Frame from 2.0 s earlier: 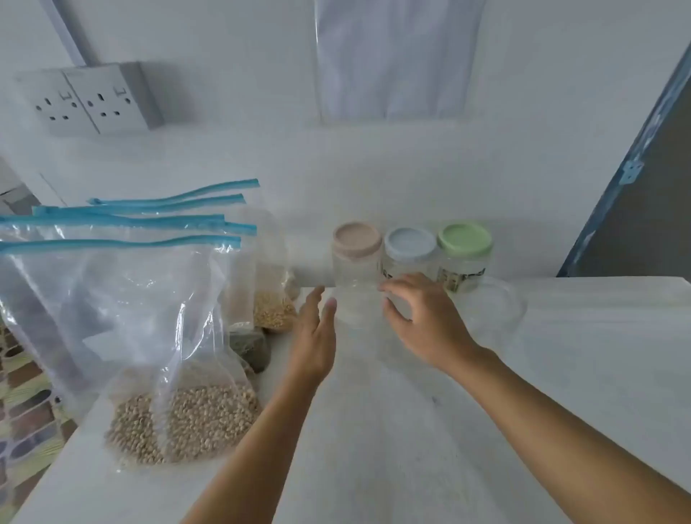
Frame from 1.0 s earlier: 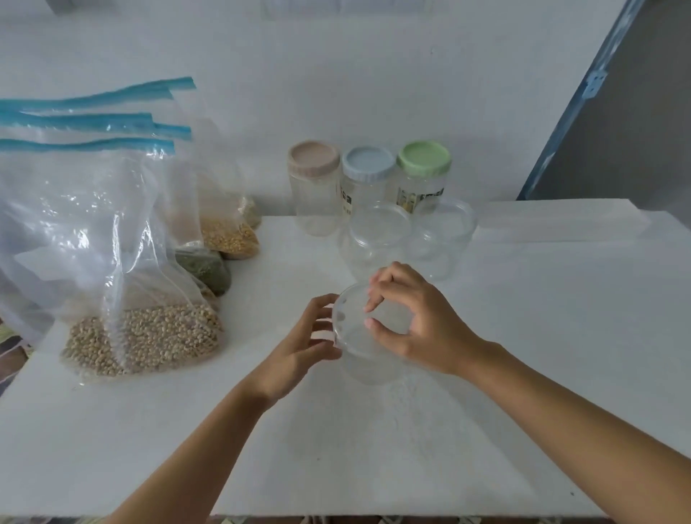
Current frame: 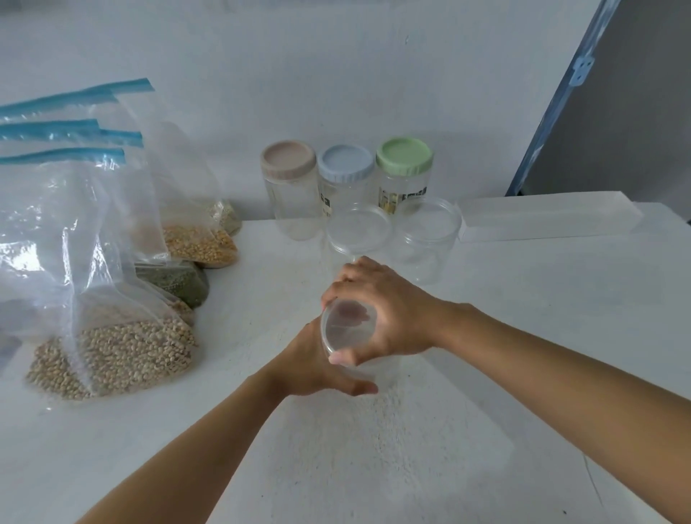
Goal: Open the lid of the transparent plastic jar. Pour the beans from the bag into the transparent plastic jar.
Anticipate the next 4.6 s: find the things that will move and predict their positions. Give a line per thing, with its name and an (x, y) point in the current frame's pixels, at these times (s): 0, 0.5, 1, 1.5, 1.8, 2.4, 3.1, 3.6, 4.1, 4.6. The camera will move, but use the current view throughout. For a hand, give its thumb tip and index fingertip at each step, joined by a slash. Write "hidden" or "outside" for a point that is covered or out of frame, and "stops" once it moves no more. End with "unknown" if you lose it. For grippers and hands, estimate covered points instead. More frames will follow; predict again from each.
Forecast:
transparent plastic jar: (363, 354) (362, 355) (365, 356) (364, 355) (369, 355) (403, 337) (432, 338) hidden hidden hidden
clear round jar lid: (358, 326) (360, 328) (361, 327) (361, 327) (371, 329) (478, 306) (478, 333) hidden hidden hidden
left hand: (371, 380)/(364, 311) (374, 381)/(374, 316) (381, 382)/(373, 314) (383, 373)/(377, 319) (388, 382)/(380, 316) (418, 373)/(387, 297) (437, 377)/(399, 289) (219, 310)/(232, 310) outside outside
right hand: (327, 354)/(326, 309) (319, 329)/(324, 298) (321, 339)/(317, 304) (317, 353)/(322, 299) (368, 372)/(330, 350) (473, 289)/(473, 274) (479, 319)/(468, 302) (328, 270)/(323, 266) (11, 161)/(31, 144) (57, 163)/(62, 164)

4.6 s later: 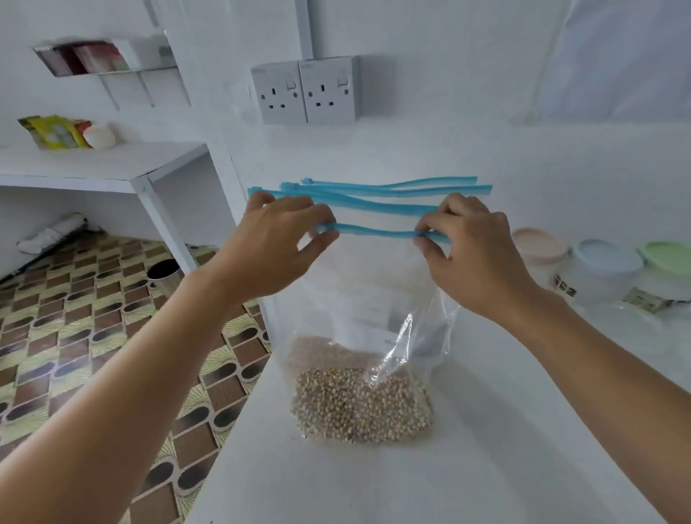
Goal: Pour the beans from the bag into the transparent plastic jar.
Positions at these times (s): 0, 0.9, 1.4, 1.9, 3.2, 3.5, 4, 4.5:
zip bag of pale beans: (362, 330) (545, 328) (600, 374) (612, 386) (628, 405) (617, 391) (618, 388) (593, 377)
left hand: (335, 230)/(328, 230) (569, 219)/(564, 236) (688, 295)/(677, 311) (690, 281)/(656, 259) outside outside (672, 281)/(660, 275) (530, 193)/(539, 189)
right hand: (421, 236)/(420, 237) (605, 160)/(578, 160) (643, 236)/(636, 197) outside outside outside outside outside

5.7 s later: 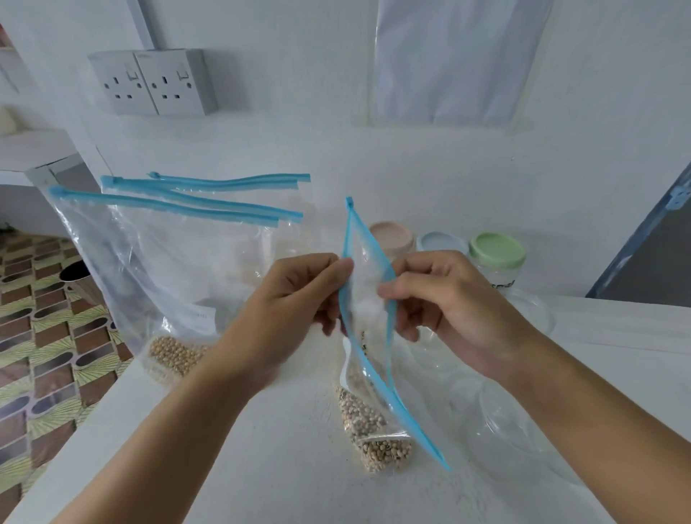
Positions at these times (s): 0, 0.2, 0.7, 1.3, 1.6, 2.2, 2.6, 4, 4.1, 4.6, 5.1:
zip bag of pale beans: (376, 357) (382, 360) (392, 376) (417, 375) (410, 377) (412, 366) (363, 361) (310, 381) (313, 376) (308, 375) (291, 346)
left hand: (350, 260)/(347, 302) (304, 305)/(275, 351) (323, 330)/(291, 378) (371, 303)/(344, 352) (363, 302)/(354, 355) (320, 319)/(325, 323) (242, 324)/(248, 328) (240, 359)/(217, 368) (233, 358)/(234, 356) (175, 394)/(194, 380) (129, 317)/(136, 324)
right hand: (376, 293)/(390, 307) (437, 299)/(473, 304) (444, 317)/(478, 314) (349, 212)/(422, 271) (342, 260)/(366, 262) (366, 240)/(385, 259) (369, 201)/(376, 234) (409, 270)/(410, 284) (410, 277)/(410, 285) (393, 272)/(398, 278) (438, 229)/(437, 251)

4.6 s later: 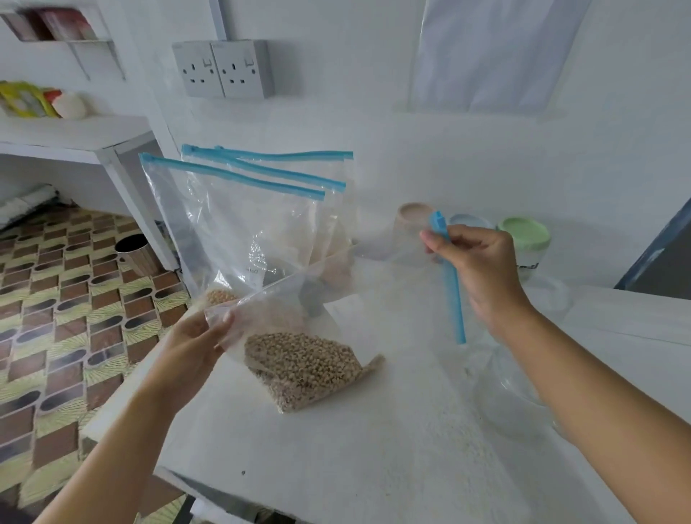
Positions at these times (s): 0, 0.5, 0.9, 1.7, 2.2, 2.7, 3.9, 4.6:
zip bag of pale beans: (343, 316) (335, 281) (358, 243) (426, 248) (451, 249) (471, 248) (488, 244) (491, 243)
left hand: (237, 318)/(248, 316) (210, 250)/(217, 254) (221, 158)/(227, 167) (299, 145)/(303, 155) (337, 124)/(341, 133) (358, 101)/(359, 111) (394, 77)/(398, 87) (397, 79)/(394, 97)
right hand: (423, 233)/(426, 239) (465, 192)/(462, 212) (531, 150)/(521, 177) (621, 177)/(612, 202) (660, 197)/(644, 224) (687, 200)/(662, 225) outside/(688, 247) outside

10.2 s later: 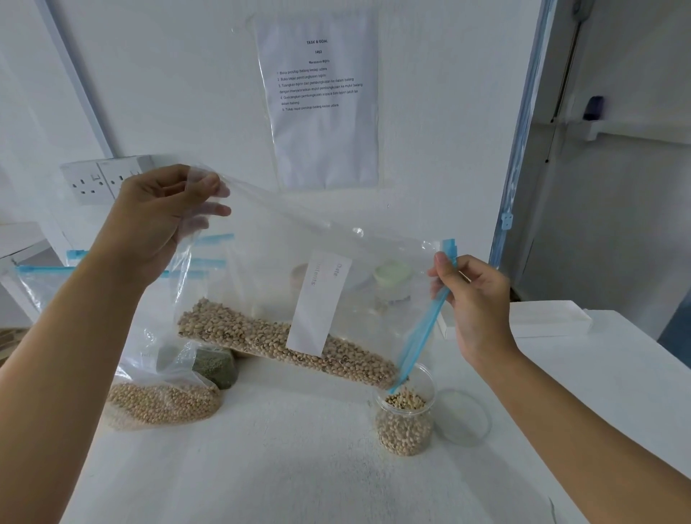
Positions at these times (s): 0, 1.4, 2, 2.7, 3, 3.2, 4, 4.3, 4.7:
left hand: (215, 177)/(221, 182) (216, 176)/(224, 182) (219, 173)/(225, 182) (218, 169)/(224, 178) (219, 171)/(222, 180) (218, 172)/(223, 181) (228, 168)/(231, 176) (235, 169)/(238, 178) (237, 168)/(237, 177)
right hand: (440, 255)/(433, 276) (427, 258)/(425, 279) stops

